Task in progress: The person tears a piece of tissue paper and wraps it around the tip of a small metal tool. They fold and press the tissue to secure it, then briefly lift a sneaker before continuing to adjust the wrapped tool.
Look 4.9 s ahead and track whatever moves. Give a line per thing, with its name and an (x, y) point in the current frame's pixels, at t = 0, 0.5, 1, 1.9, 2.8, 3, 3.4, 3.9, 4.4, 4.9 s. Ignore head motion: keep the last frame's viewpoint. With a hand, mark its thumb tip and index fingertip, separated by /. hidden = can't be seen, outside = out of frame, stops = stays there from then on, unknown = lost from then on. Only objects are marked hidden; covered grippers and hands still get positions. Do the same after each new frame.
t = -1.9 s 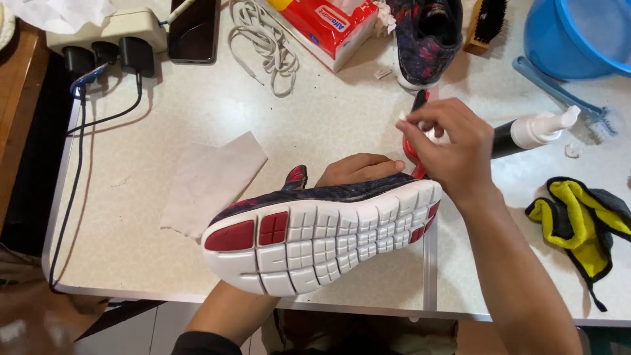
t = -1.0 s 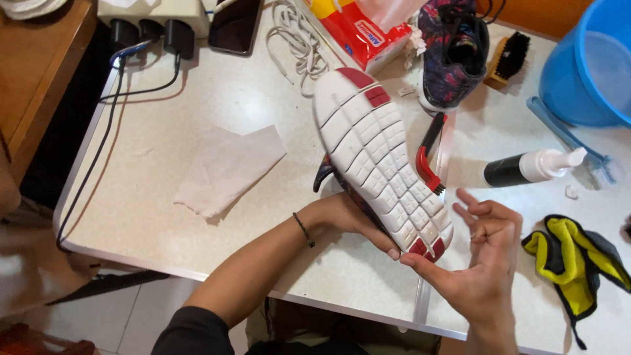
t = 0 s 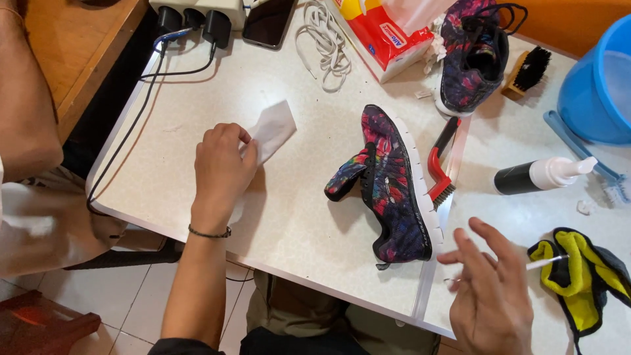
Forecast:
white tissue sheet: (266, 136) (324, 180) (342, 196) (350, 206) (347, 193) (345, 185) (356, 181) (348, 173) (366, 193) (361, 200)
thin metal pick tool with white handle: (532, 265) (462, 249) (406, 237) (414, 211) (440, 196) (437, 196) (448, 201) (441, 215) (417, 226) (423, 223)
left hand: (250, 144)/(246, 146) (315, 209)/(314, 143) (316, 181)/(310, 185) (356, 210)/(355, 209) (359, 229)/(355, 179) (349, 209)/(338, 205) (335, 201)/(299, 147) (318, 199)/(317, 194) (354, 205)/(345, 214) (333, 209)/(328, 212)
right hand: (472, 268)/(457, 234) (477, 279)/(461, 319) (371, 229)/(413, 237) (363, 211)/(361, 184) (386, 184)/(394, 181) (390, 185)/(395, 167) (400, 193)/(419, 194) (384, 203)/(392, 188) (364, 214)/(368, 200) (373, 211)/(377, 204)

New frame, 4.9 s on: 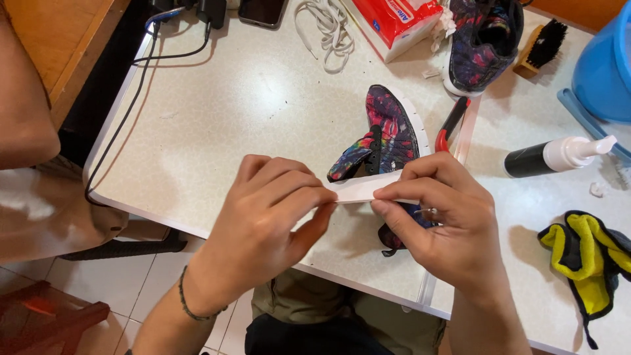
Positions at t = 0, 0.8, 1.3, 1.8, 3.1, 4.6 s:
white tissue sheet: (363, 188) (350, 207) (344, 202) (368, 219) (328, 231) (333, 225)
thin metal pick tool with white handle: (430, 212) (449, 210) (435, 209) (416, 215) (407, 214) (388, 205)
left hand: (334, 198)/(329, 202) (331, 209)/(314, 217) (319, 196)/(312, 201) (341, 223)/(333, 220) (361, 205)/(354, 204) (319, 153)/(308, 175)
right hand: (376, 199)/(380, 193) (388, 199)/(394, 191) (373, 209)/(388, 202) (357, 240)/(370, 218) (368, 214)/(370, 230) (359, 204)/(374, 225)

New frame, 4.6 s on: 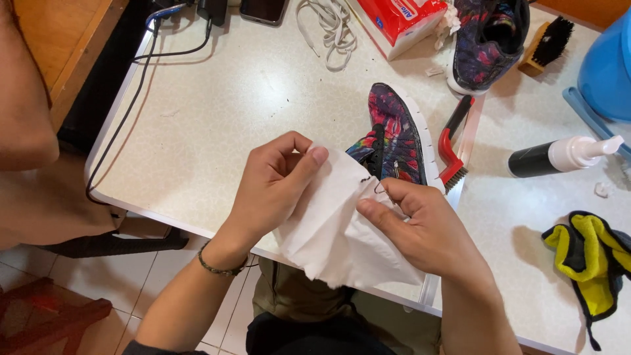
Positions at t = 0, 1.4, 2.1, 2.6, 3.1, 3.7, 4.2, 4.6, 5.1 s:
white tissue sheet: (337, 222) (326, 206) (339, 205) (322, 205) (325, 204) (327, 197) (330, 195) (323, 190) (313, 181)
thin metal pick tool with white handle: (392, 202) (396, 209) (394, 201) (379, 205) (392, 208) (382, 207) (385, 204) (389, 207) (356, 194)
left hand: (324, 150)/(312, 172) (340, 162)/(330, 170) (340, 158)/(331, 168) (324, 135)/(314, 147) (324, 142)/(316, 145) (320, 131)/(314, 139) (323, 133)/(315, 138) (300, 110)/(295, 123) (298, 120)/(292, 127)
right hand: (363, 201)/(378, 222) (349, 215)/(362, 227) (345, 229)/(350, 170) (345, 207)/(373, 228) (353, 199)/(387, 226) (338, 210)/(385, 226) (349, 196)/(390, 222) (352, 198)/(345, 199) (319, 196)/(335, 209)

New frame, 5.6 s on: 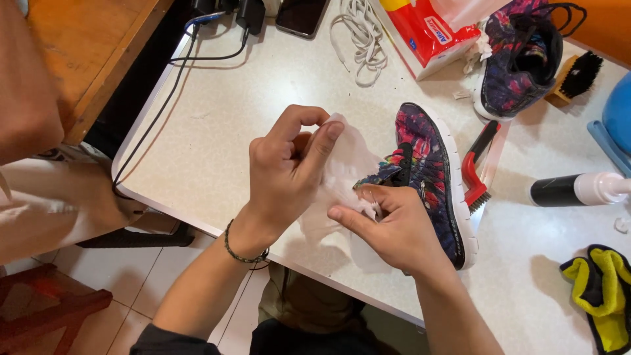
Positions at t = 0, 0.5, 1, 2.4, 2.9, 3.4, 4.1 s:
white tissue sheet: (345, 182) (310, 209) (386, 173) (332, 116) stops
small torn piece of white tissue: hidden (286, 98) (196, 118) (358, 152) (566, 124) (595, 81) (548, 162)
thin metal pick tool with white handle: (373, 209) (368, 240) hidden (530, 184) (602, 192) (593, 170) (573, 201)
left hand: (336, 126)/(326, 135) (259, 76)/(267, 86) (147, 82)/(167, 91) (349, 154)/(374, 116) (502, 134)/(597, 70) (568, 111)/(594, 68) (575, 128)/(568, 108)
right hand: (332, 209)/(375, 225) (329, 230)/(330, 222) (393, 148)/(403, 165) (453, 180)/(472, 147) (528, 190)/(567, 149) (483, 171)/(602, 116) (539, 191)/(543, 155)

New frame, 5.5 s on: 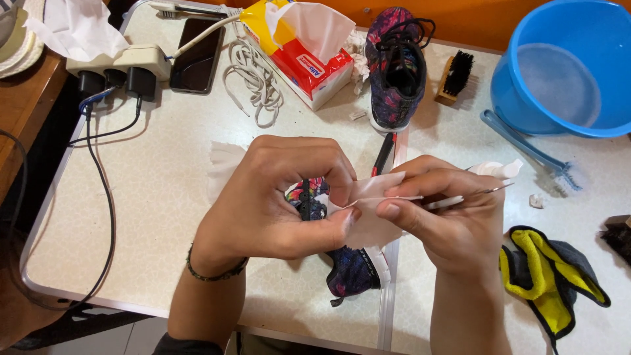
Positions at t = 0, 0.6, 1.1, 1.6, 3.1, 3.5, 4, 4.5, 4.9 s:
small torn piece of white tissue: (373, 207) (380, 204) (374, 211) (367, 188) (369, 176) (384, 177) (385, 179) (389, 183) (386, 172)
thin metal pick tool with white handle: (446, 202) (455, 195) (449, 197) (453, 191) (466, 193) (470, 193) (454, 192) (460, 193) (478, 183)
left hand: (353, 211)/(333, 209) (351, 202)/(338, 198) (335, 196)/(348, 189) (382, 192)/(386, 164) (382, 187)/(394, 159) (387, 182)/(376, 168) (375, 177)/(370, 182) (382, 183)/(375, 185) (384, 176)/(383, 143)
right hand: (379, 208)/(397, 200) (389, 210)/(425, 205) (386, 198)/(395, 194) (387, 187)/(406, 169) (396, 177)/(415, 170) (398, 179)/(417, 172) (400, 191)/(410, 171) (395, 179)/(417, 152) (418, 162)/(436, 150)

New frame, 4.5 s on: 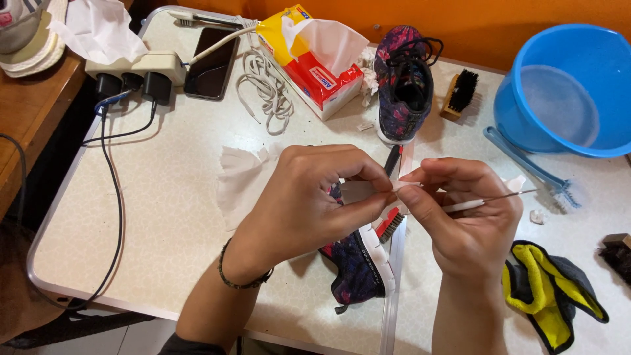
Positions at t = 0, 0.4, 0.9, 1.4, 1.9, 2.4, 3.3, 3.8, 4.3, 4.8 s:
small torn piece of white tissue: (396, 193) (394, 183) (396, 178) (388, 164) (358, 136) (341, 125) (346, 125) (353, 131) (378, 163) (383, 181)
thin metal pick tool with white handle: (463, 206) (480, 197) (489, 205) (481, 192) (425, 178) (421, 194) (428, 202) (443, 215) (445, 207) (454, 198)
left hand: (391, 193)/(385, 195) (394, 187)/(393, 156) (398, 225)/(404, 111) (391, 153)/(404, 137) (346, 111)/(364, 97) (324, 96)/(342, 90) (319, 90)/(325, 122) (327, 96)/(363, 89) (368, 133)/(400, 141) (381, 150)/(411, 160)
right hand: (401, 190)/(423, 166) (423, 175)/(441, 164) (436, 181)/(454, 179) (440, 172)/(441, 153) (380, 187)/(412, 187) (378, 196)/(381, 194) (375, 199)/(382, 187) (382, 201)/(392, 180) (389, 192)/(400, 178) (406, 179)/(416, 163)

